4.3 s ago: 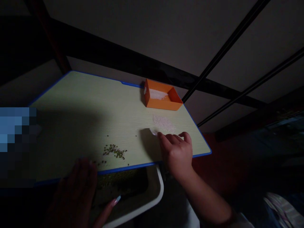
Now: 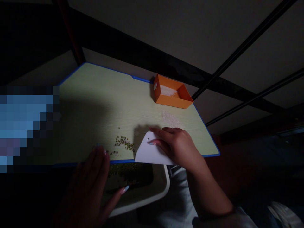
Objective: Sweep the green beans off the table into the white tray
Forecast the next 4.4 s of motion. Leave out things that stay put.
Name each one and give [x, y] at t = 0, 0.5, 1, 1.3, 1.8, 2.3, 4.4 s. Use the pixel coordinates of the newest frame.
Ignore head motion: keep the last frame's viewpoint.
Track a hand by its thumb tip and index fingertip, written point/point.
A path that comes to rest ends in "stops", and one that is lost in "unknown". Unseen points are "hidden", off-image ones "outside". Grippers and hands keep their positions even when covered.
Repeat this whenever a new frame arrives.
white plastic scraper: [150, 151] [153, 146] [150, 149] [152, 148] [134, 167] [141, 146] [163, 130]
right hand: [154, 139]/[149, 129] [160, 136]/[156, 125] [156, 140]/[151, 129] [160, 140]/[158, 136] [140, 187]/[136, 176] [147, 162]/[143, 156] [168, 138]/[164, 136]

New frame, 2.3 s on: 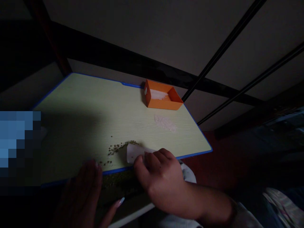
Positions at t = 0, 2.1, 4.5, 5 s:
white plastic scraper: [135, 153] [156, 134] [154, 141] [156, 139]
right hand: [142, 169]/[137, 163] [161, 141]/[157, 140] [160, 146]/[156, 145] [165, 141]/[160, 142]

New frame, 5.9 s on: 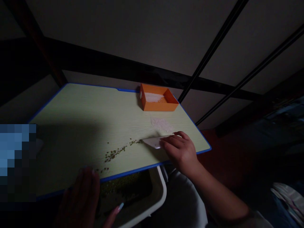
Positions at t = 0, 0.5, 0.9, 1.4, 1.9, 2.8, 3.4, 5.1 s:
white plastic scraper: [154, 142] [153, 143] [155, 148] [154, 149] [161, 143] [143, 154] [142, 158] [149, 150]
right hand: [165, 143]/[160, 145] [163, 144]/[158, 146] [166, 148]/[160, 151] [165, 148]/[159, 152] [166, 132]/[165, 133] [146, 142]/[146, 143] [146, 146]/[146, 149] [155, 159]/[144, 153]

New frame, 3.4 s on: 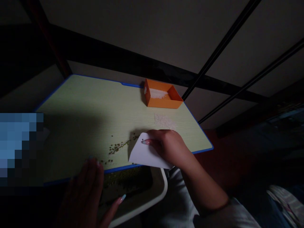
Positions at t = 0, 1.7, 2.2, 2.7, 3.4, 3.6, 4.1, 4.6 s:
white plastic scraper: [145, 153] [152, 145] [151, 144] [148, 144] [148, 147] [151, 142] [153, 145] [151, 148]
right hand: [149, 141]/[149, 144] [158, 154]/[147, 148] [156, 152]/[146, 147] [156, 152]/[145, 147] [155, 156]/[146, 151] [159, 149]/[150, 145] [162, 152]/[154, 149] [158, 156]/[151, 153]

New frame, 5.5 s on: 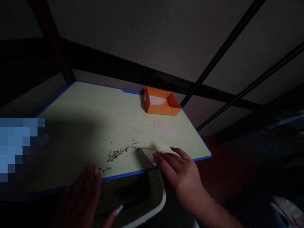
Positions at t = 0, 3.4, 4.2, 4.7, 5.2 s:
white plastic scraper: [152, 155] [136, 136] [156, 147] [150, 154] [150, 155]
right hand: [162, 162]/[153, 158] [144, 143]/[138, 141] [166, 152]/[157, 151] [158, 159]/[150, 158] [158, 161]/[150, 159]

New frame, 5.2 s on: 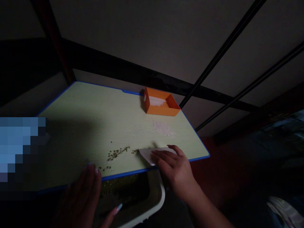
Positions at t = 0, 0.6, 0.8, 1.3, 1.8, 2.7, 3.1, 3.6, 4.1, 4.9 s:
white plastic scraper: [150, 155] [148, 156] [147, 155] [145, 155] [143, 157] [149, 144] [145, 149] [136, 157] [136, 157] [149, 170]
pile of green beans: [118, 153] [118, 153] [118, 153] [118, 153] [118, 153] [118, 153] [119, 155] [115, 158] [114, 157] [116, 153]
right hand: [157, 160]/[150, 158] [155, 161]/[149, 160] [154, 161]/[148, 159] [153, 160]/[146, 159] [152, 164]/[144, 162] [158, 142]/[151, 140] [146, 139]/[142, 138] [129, 145]/[127, 147] [129, 145]/[127, 147] [156, 165]/[155, 171]

